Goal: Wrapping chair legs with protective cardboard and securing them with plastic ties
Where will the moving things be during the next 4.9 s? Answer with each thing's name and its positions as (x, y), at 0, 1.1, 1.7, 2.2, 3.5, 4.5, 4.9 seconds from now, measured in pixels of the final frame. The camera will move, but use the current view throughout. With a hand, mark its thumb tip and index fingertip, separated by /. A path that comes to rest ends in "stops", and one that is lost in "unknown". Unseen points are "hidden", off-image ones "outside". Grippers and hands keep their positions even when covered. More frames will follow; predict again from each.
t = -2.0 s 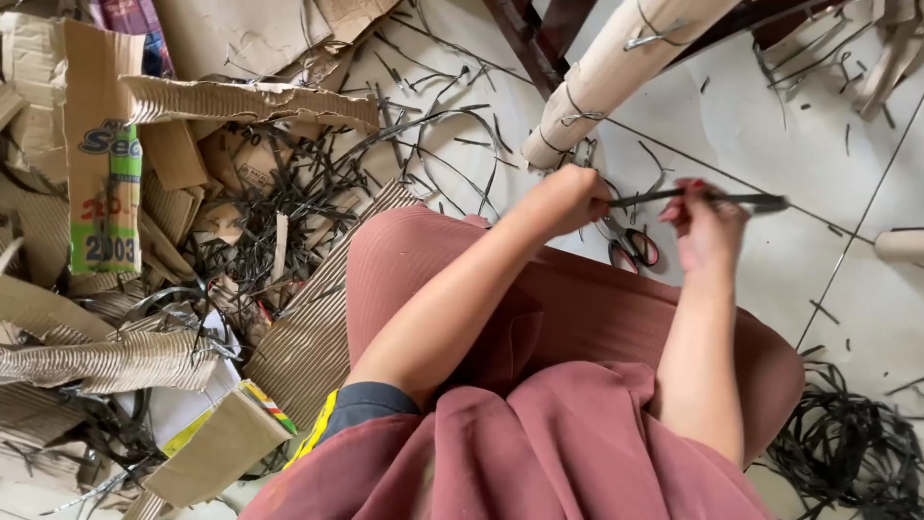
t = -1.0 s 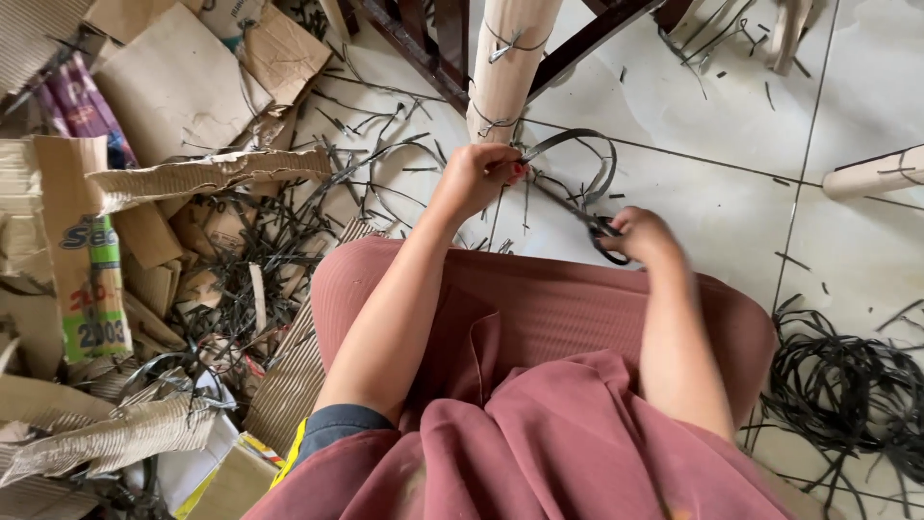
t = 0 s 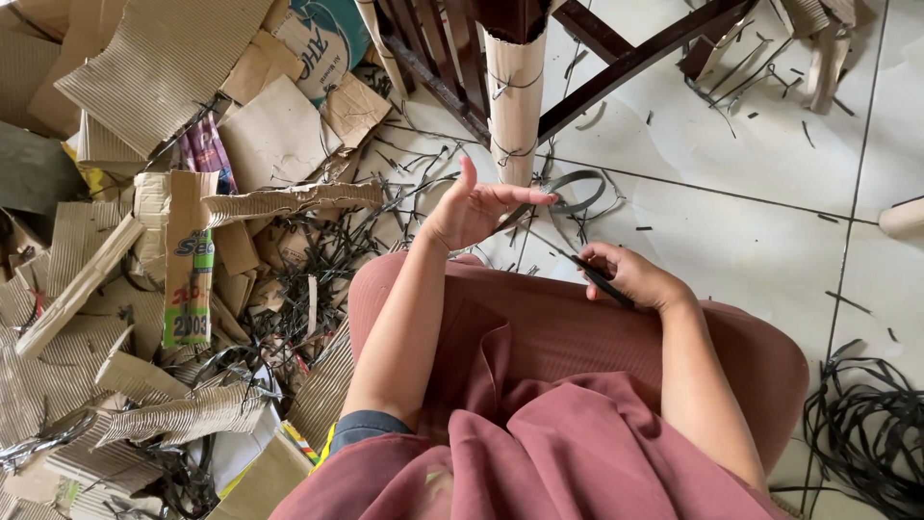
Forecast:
black and red scissors: (592, 273) (562, 250) (602, 244) (567, 270) (574, 199) stops
black plastic strip: (577, 176) (578, 157) (550, 203) (528, 190) (575, 244) (575, 251) (581, 246)
left hand: (459, 154)/(541, 193) (466, 140)/(565, 180) (539, 216)/(563, 198) (525, 198)/(533, 179) (573, 231)/(572, 200) (575, 242)/(586, 203) (575, 225)/(574, 217)
right hand: (582, 301)/(578, 269) (600, 287)/(573, 278) (597, 249)/(602, 271) (586, 277)/(588, 290) (588, 221)/(589, 219) (599, 222)/(594, 224) (602, 220)/(597, 222)

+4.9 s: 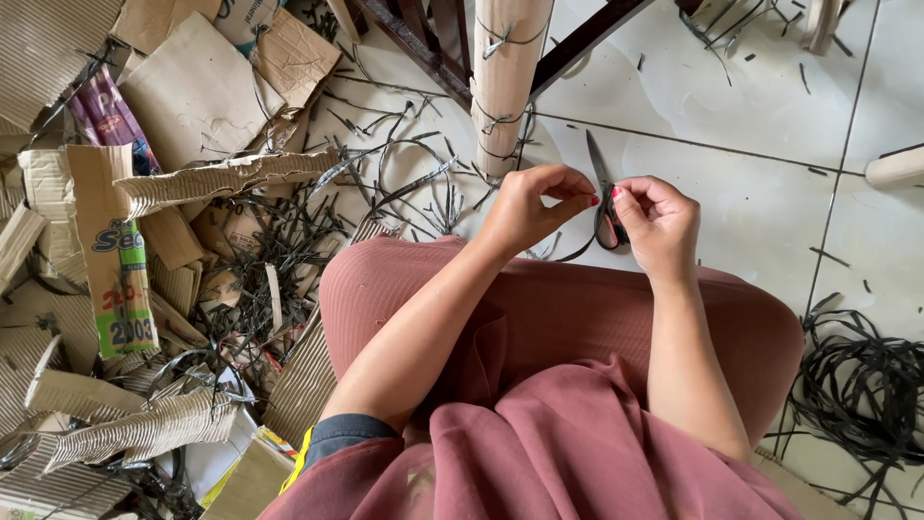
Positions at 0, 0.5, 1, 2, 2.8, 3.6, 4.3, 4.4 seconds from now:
black plastic strip: (596, 224) (595, 215) (598, 202) (607, 212) (602, 211) (607, 196) (602, 220) (603, 220)
left hand: (591, 202)/(590, 192) (594, 205)/(602, 187) (597, 205)/(600, 164) (598, 219)/(616, 167) (599, 209)/(608, 151) (599, 200)/(603, 151) (604, 213)/(607, 202) (603, 212)/(606, 203)
right hand: (618, 190)/(612, 193) (607, 194)/(604, 197) (608, 191)/(605, 191) (605, 216)/(613, 207) (603, 212)/(616, 202) (609, 205)/(626, 208) stops

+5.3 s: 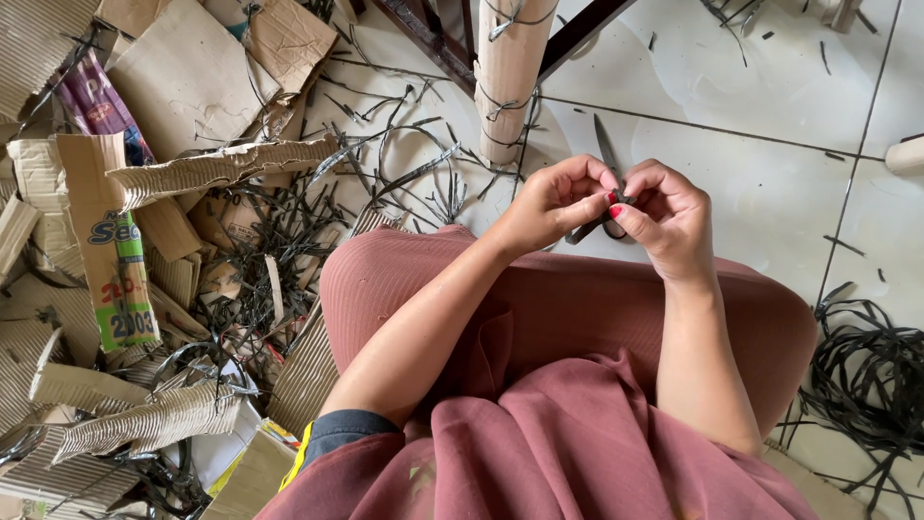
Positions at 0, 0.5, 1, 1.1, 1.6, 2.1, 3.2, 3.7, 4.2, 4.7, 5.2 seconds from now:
black plastic strip: (606, 209) (608, 206) (608, 208) (607, 208) (613, 192) (607, 193) (605, 169) (551, 187) (572, 132) (584, 178) (621, 169)
left hand: (609, 200)/(614, 188) (608, 198)/(614, 185) (611, 198)/(616, 188) (610, 200)/(615, 189) (622, 208)/(618, 175) (607, 190)/(608, 184) (544, 140)/(539, 163) (487, 97)/(482, 134) (570, 157)/(568, 155) (570, 186)/(577, 179) (571, 167)/(553, 117)
right hand: (610, 201)/(627, 198) (619, 197)/(638, 205) (614, 199)/(636, 192) (616, 197)/(637, 188) (623, 195)/(627, 195) (630, 187)/(625, 187) (684, 156)/(683, 181) (612, 215)/(612, 229) (580, 195)/(625, 152) (580, 182)/(584, 177) (626, 167)/(632, 167)

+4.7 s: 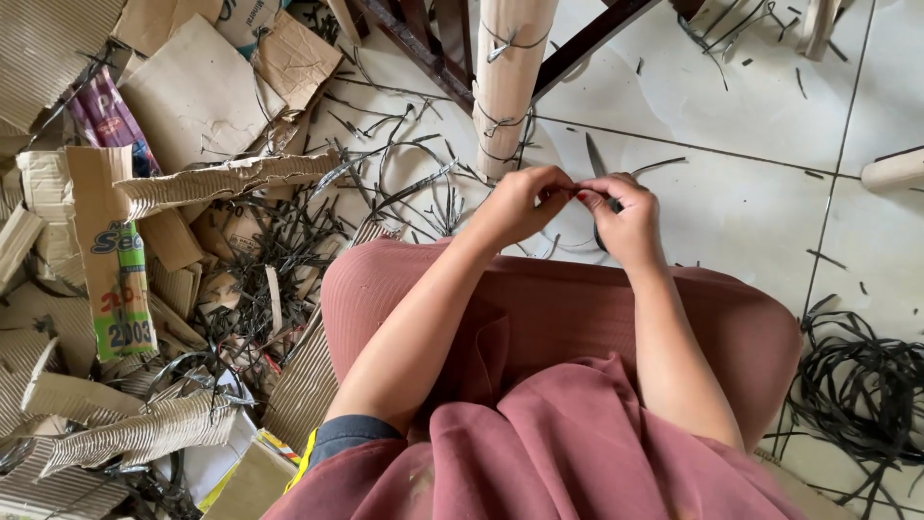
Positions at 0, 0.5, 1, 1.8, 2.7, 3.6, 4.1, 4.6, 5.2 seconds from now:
black plastic strip: (577, 189) (613, 181) (584, 184) (590, 190) (568, 176) (544, 156) (556, 187) (579, 175) (586, 186)
left hand: (564, 196)/(571, 190) (566, 177)/(548, 130) (575, 194)/(580, 183) (578, 196)/(580, 189) (535, 145)/(544, 148) (552, 162)/(555, 179) (548, 193)/(563, 168) (559, 193)/(580, 155) (577, 199)/(578, 189)
right hand: (574, 193)/(578, 188) (618, 180)/(623, 179) (588, 190)/(595, 183) (595, 200)/(597, 197) (624, 188)/(622, 180) (624, 190)/(632, 203) (684, 161)/(690, 147) (577, 184)/(580, 185) (592, 184)/(592, 187)

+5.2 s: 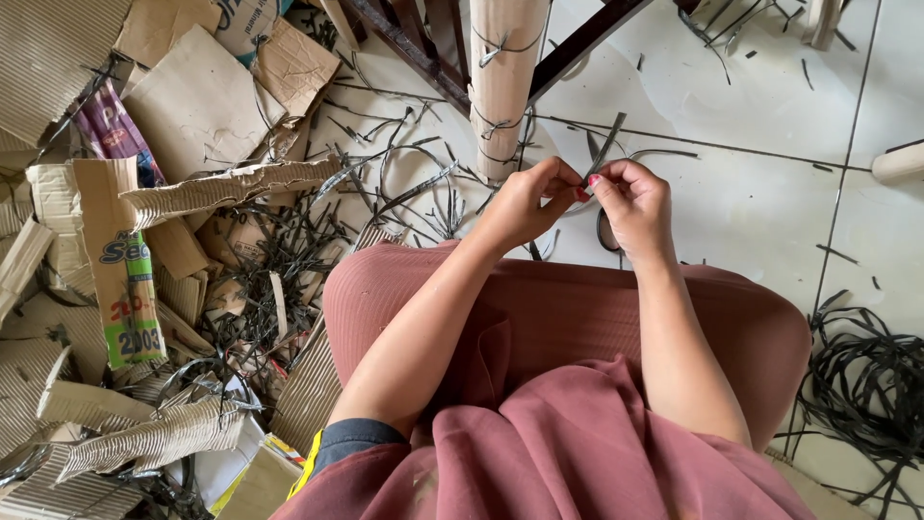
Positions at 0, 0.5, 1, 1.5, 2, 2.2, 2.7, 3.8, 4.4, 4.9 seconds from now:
black plastic strip: (586, 181) (585, 184) (585, 183) (582, 194) (586, 191) (588, 192) (586, 200) (547, 158) (598, 212) (568, 152)
thin black plastic tie: hidden hidden hidden hidden hidden hidden hidden (659, 147) (686, 151) (645, 171)
left hand: (577, 194)/(578, 184) (576, 192)/(574, 185) (575, 190)/(576, 182) (584, 190)/(581, 181) (584, 192)/(578, 185) (584, 190)/(578, 183) (579, 188)/(579, 176) (545, 143)/(543, 144) (555, 203)/(562, 199) (559, 184)/(564, 167)
right hand: (593, 178)/(593, 182) (588, 182)/(590, 183) (590, 181)/(593, 187) (591, 189)/(598, 193) (593, 191)/(593, 192) (595, 191)/(594, 190) (599, 188)/(597, 190) (658, 146)/(666, 154) (693, 142)/(695, 170) (635, 183)/(667, 170)

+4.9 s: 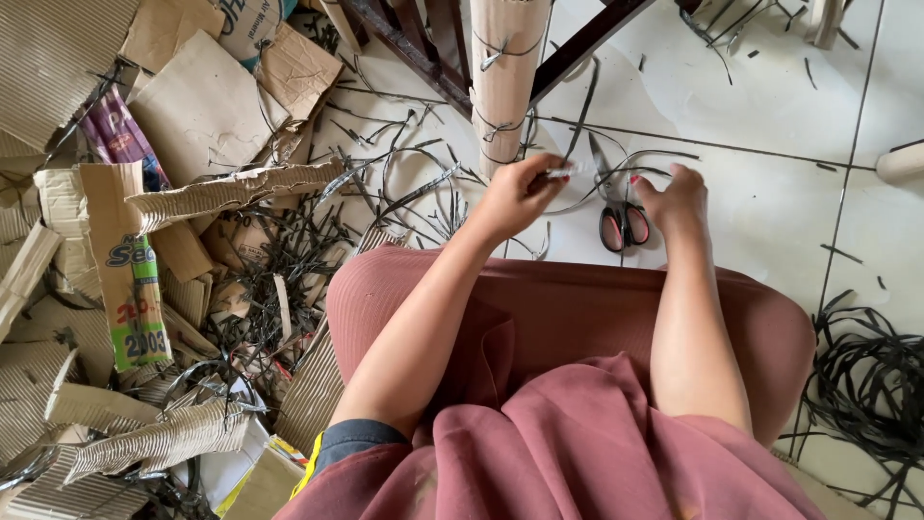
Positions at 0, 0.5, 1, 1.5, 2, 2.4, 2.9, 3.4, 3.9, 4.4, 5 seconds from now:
black plastic strip: (572, 152) (574, 174) (585, 176) (580, 176) (578, 150) (582, 181) (556, 169) (552, 190) (580, 191) (574, 180) (574, 180)
thin black plastic tie: (650, 170) (701, 178) stops
thin black plastic tie: hidden hidden hidden hidden hidden (683, 146) (607, 137) (669, 143) (660, 152) (644, 164) (701, 61)
left hand: (563, 183)/(568, 166) (568, 178)/(584, 189) (586, 185)/(588, 160) (572, 177)/(574, 170) (557, 152)/(561, 154) (582, 192)/(566, 158) (540, 148)/(529, 167) (526, 144)/(511, 164) (590, 209)/(614, 183) (560, 216)/(569, 182) (517, 238)/(527, 210)
right hand: (639, 183)/(672, 170) (577, 178)/(578, 167) (587, 176)/(590, 179) (585, 179)/(585, 184) (634, 157)/(637, 156) (689, 141)/(689, 150) (625, 156)/(614, 148) (684, 144)/(681, 172) (665, 153)/(667, 155) (644, 168)/(645, 164) (690, 86)/(694, 79)

